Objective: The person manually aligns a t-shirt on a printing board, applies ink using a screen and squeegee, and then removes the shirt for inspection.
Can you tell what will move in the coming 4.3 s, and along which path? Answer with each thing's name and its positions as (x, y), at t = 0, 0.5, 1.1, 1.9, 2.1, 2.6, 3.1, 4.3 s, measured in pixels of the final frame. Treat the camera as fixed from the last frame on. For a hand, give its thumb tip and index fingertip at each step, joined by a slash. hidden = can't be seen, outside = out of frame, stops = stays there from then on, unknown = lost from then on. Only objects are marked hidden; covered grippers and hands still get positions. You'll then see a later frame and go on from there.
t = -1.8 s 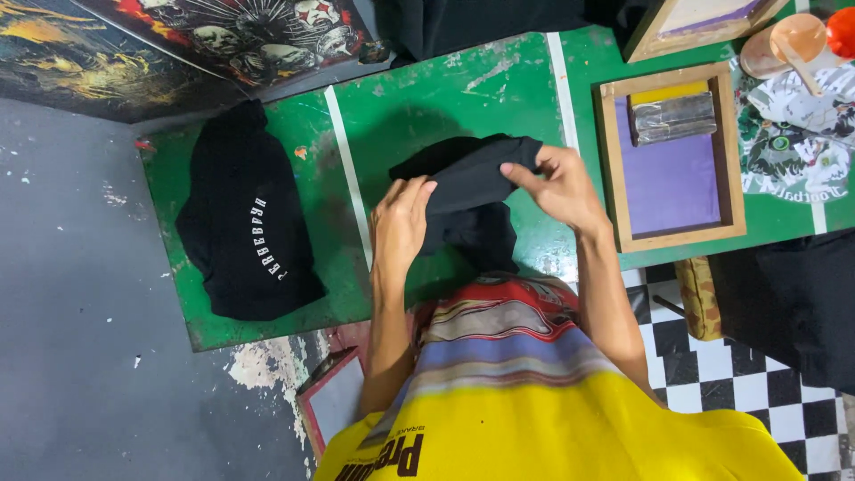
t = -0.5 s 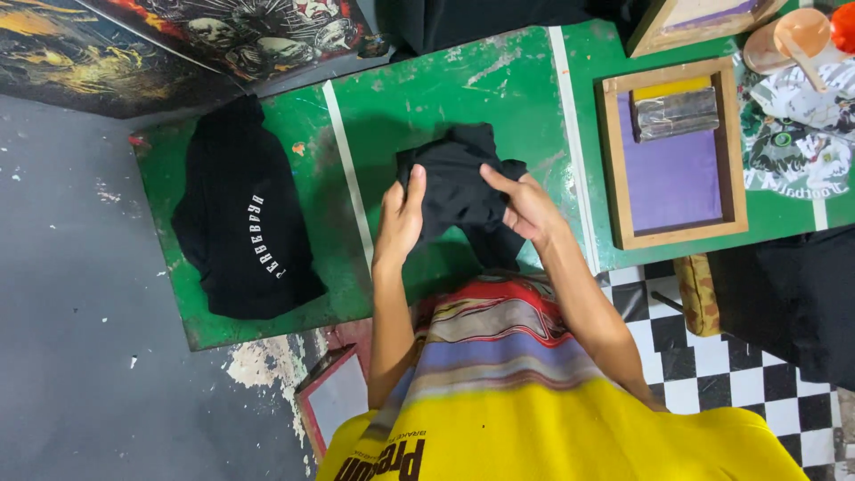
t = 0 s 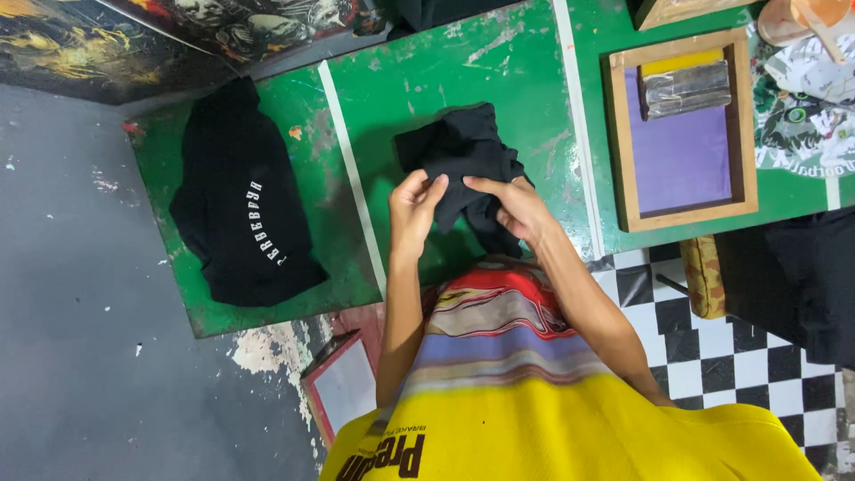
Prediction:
plain black t-shirt: (462, 167) (474, 169) (472, 178) (460, 184) (461, 176) stops
left hand: (444, 179)/(444, 185) (422, 171)/(423, 170) (418, 189)/(417, 173) (410, 196)/(405, 215) (434, 191)/(433, 211) (435, 192)/(437, 185) (413, 213)/(408, 172) (450, 205)/(439, 174)
right hand: (470, 180)/(481, 184) (497, 170)/(502, 179) (551, 175)/(573, 146) (525, 159)/(467, 182) (471, 191)/(473, 190) (466, 185)/(470, 178) (499, 170)/(505, 181) (471, 208)/(475, 205)

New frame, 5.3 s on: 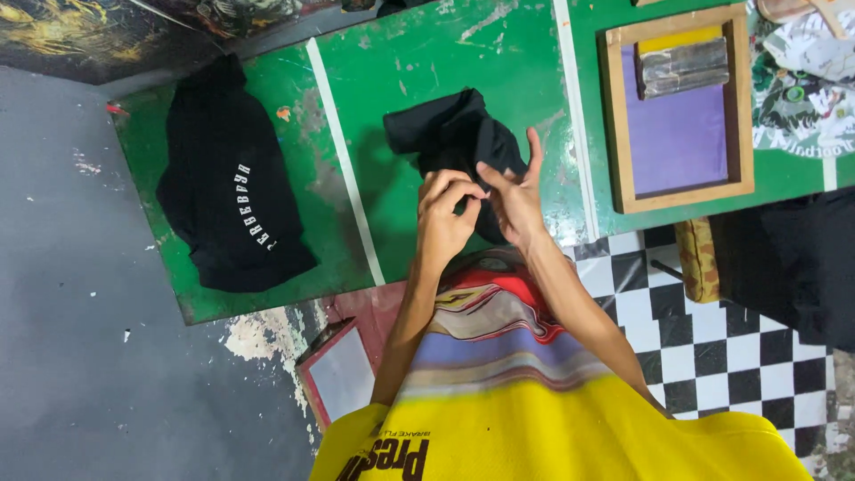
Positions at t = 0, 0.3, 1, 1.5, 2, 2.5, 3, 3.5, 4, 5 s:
plain black t-shirt: (461, 150) (468, 152) (458, 161) (460, 161) (487, 192) (474, 190) (472, 194) (464, 188) (465, 194) (455, 191)
left hand: (477, 198)/(477, 193) (455, 212)/(447, 164) (434, 178)/(447, 168) (446, 167)/(418, 118) (467, 203)/(468, 197) (412, 190)/(407, 203) (443, 204)/(439, 202) (423, 197)/(430, 197) (452, 196)/(450, 193) (445, 211)/(440, 218)
right hand: (485, 171)/(529, 132) (521, 157)/(523, 140) (482, 195)/(475, 184) (497, 173)/(493, 172) (507, 201)/(506, 194) (504, 199)/(503, 196) (502, 200)/(503, 201) (488, 211)/(495, 218) (496, 211)/(497, 212) (481, 203)/(479, 195)

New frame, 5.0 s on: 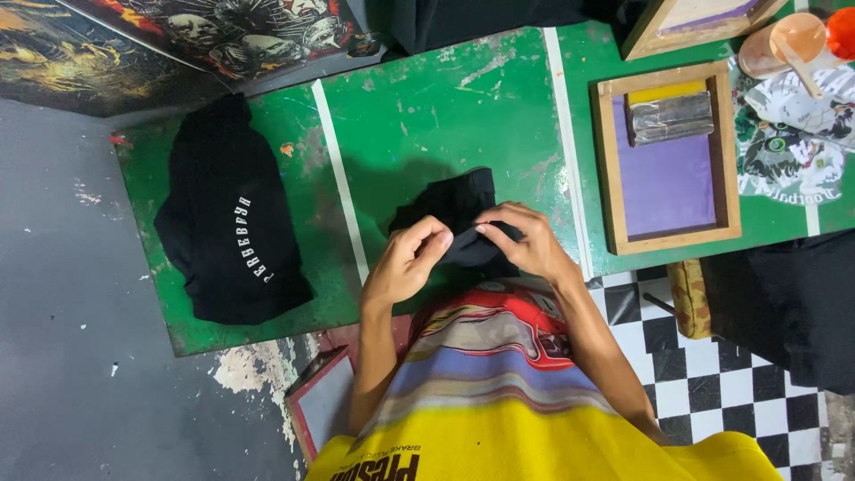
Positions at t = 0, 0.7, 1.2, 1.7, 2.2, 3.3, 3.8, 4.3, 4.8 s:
left hand: (448, 236)/(444, 243) (438, 238)/(426, 209) (458, 246)/(455, 231) (468, 227)/(466, 213) (469, 227)/(463, 222) (406, 204)/(406, 198) (464, 247)/(453, 241) (465, 250)/(459, 247) (458, 253)/(450, 249)
right hand: (482, 229)/(481, 222) (475, 231)/(475, 224) (485, 236)/(485, 228) (480, 226)/(486, 217) (477, 231)/(486, 219) (485, 252)/(486, 253) (489, 248)/(489, 249) (489, 258)/(494, 258) (498, 256)/(501, 258)

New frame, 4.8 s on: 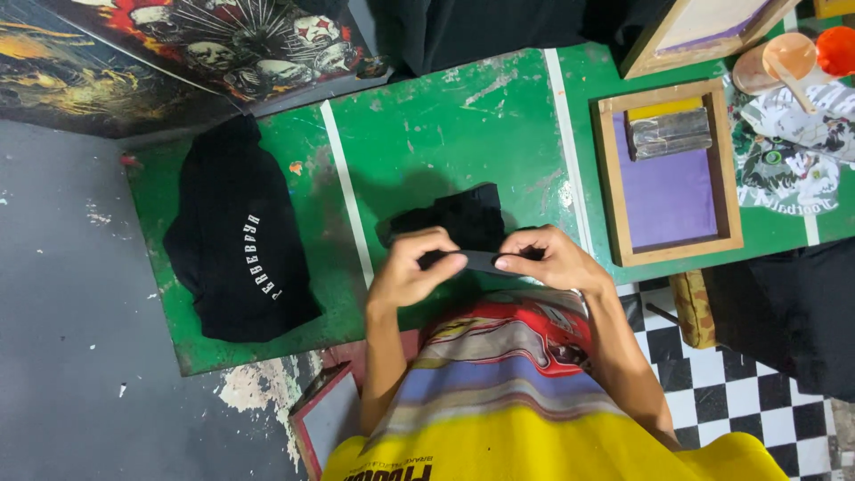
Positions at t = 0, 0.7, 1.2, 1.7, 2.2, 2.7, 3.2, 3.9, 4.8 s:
plain black t-shirt: (458, 228) (454, 228) (454, 225) (450, 225) (462, 230) (470, 228) (465, 224) (474, 222) (474, 233)
left hand: (461, 263)/(454, 259) (465, 276)/(461, 253) (475, 273)/(467, 235) (486, 284)/(481, 259) (464, 270)/(456, 262) (442, 254)/(431, 255) (472, 260)/(463, 260) (479, 265)/(471, 265) (491, 280)/(476, 282)
right hand: (501, 265)/(504, 267) (495, 268)/(498, 262) (499, 269)/(501, 259) (489, 284)/(482, 273) (516, 237)/(516, 214) (551, 212)/(553, 203) (516, 248)/(515, 241) (516, 257)/(516, 248) (504, 296)/(503, 264)

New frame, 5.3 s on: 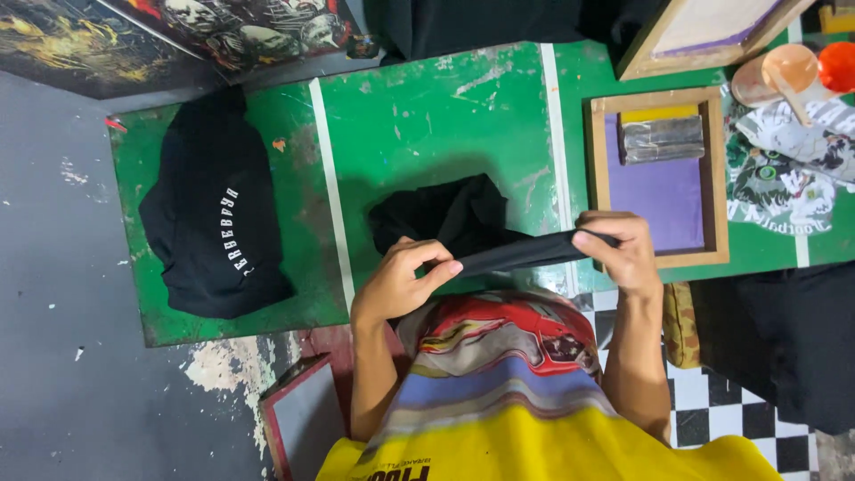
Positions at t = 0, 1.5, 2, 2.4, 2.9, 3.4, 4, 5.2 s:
plain black t-shirt: (457, 228) (461, 229) (470, 225) (463, 221) (467, 219) (501, 220) (494, 166) (438, 185)
left hand: (457, 266)/(447, 268) (460, 275)/(447, 276) (436, 259)/(427, 264) (457, 258)/(450, 256) (468, 217)/(461, 191) (484, 233)/(481, 207) (378, 234)/(369, 215) (510, 245)/(506, 238)
right hand: (570, 240)/(580, 248) (547, 242)/(555, 241) (589, 206)/(592, 211) (515, 251)/(521, 246) (487, 235)/(474, 212) (638, 219)/(657, 198) (688, 164)/(707, 148) (545, 231)/(546, 221)

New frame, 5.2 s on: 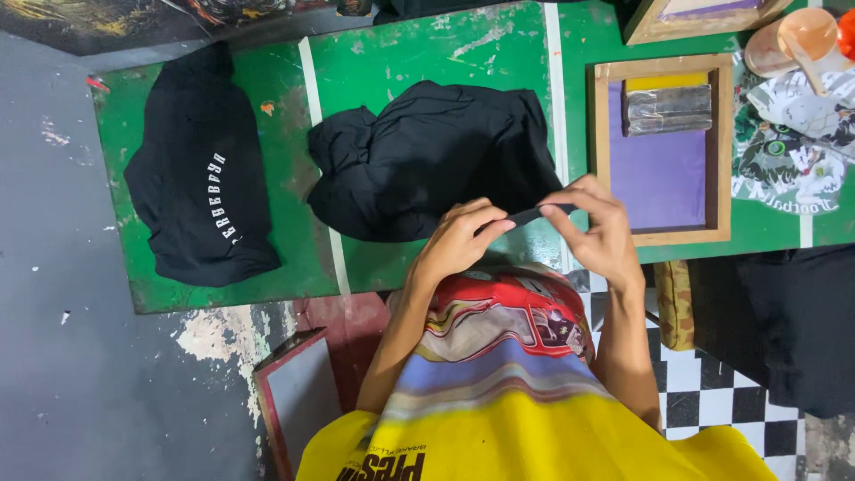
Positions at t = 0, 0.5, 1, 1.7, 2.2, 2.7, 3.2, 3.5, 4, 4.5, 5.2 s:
plain black t-shirt: (434, 163) (427, 164) (437, 162) (442, 165) (444, 160) (463, 162) (479, 168) (473, 163) (467, 164) (470, 160) (470, 169)
left hand: (508, 226)/(504, 220) (493, 229)/(491, 225) (500, 220)/(495, 216) (476, 228)/(480, 216) (482, 229)/(481, 218) (490, 220)/(493, 208) (450, 216)/(446, 186) (423, 242)/(403, 197) (484, 218)/(483, 213) (471, 220)/(475, 203) (452, 211)/(453, 201)
right hand: (545, 212)/(545, 202) (524, 227)/(519, 215) (519, 229)/(516, 213) (508, 222)/(506, 213) (509, 221)/(502, 210) (512, 215)/(513, 208) (599, 166)/(599, 165) (535, 205)/(534, 199) (518, 207)/(519, 201) (479, 223)/(476, 199) (503, 196)/(507, 190)

